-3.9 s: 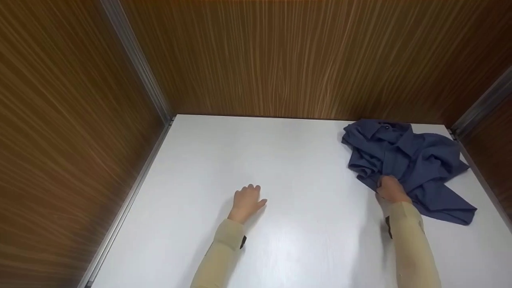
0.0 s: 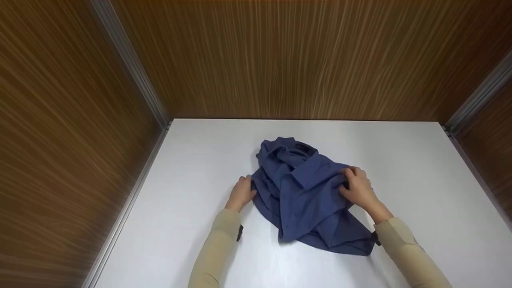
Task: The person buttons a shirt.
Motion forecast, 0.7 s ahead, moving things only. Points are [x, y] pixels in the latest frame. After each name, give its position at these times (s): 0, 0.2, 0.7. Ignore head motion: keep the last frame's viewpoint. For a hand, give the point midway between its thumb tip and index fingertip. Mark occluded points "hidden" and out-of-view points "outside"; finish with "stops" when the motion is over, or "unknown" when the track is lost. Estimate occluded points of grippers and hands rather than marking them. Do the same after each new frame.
right hand: [344, 177] [348, 178] [358, 179]

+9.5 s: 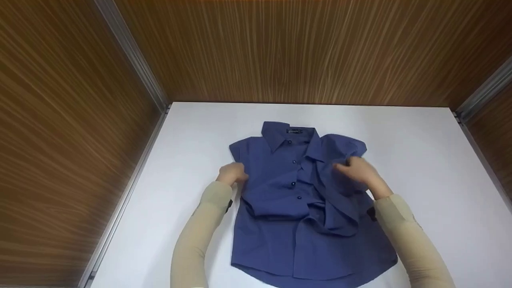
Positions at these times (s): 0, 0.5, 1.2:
left hand: [246, 176] [280, 166] [286, 143]
right hand: [343, 166] [322, 153] [314, 155]

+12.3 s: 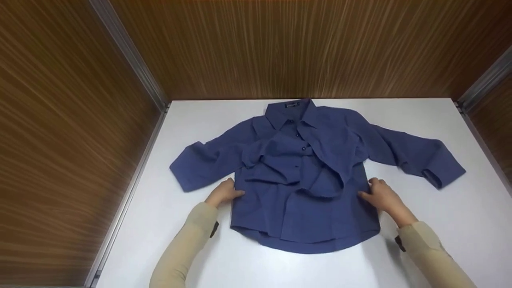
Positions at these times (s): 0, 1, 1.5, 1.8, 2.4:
dark blue button-up shirt: [307, 170] [308, 183] [308, 183] [307, 184] hidden
left hand: [244, 187] [240, 214] [257, 177] [250, 185] unknown
right hand: [368, 185] [381, 214] [362, 180] [362, 184] unknown

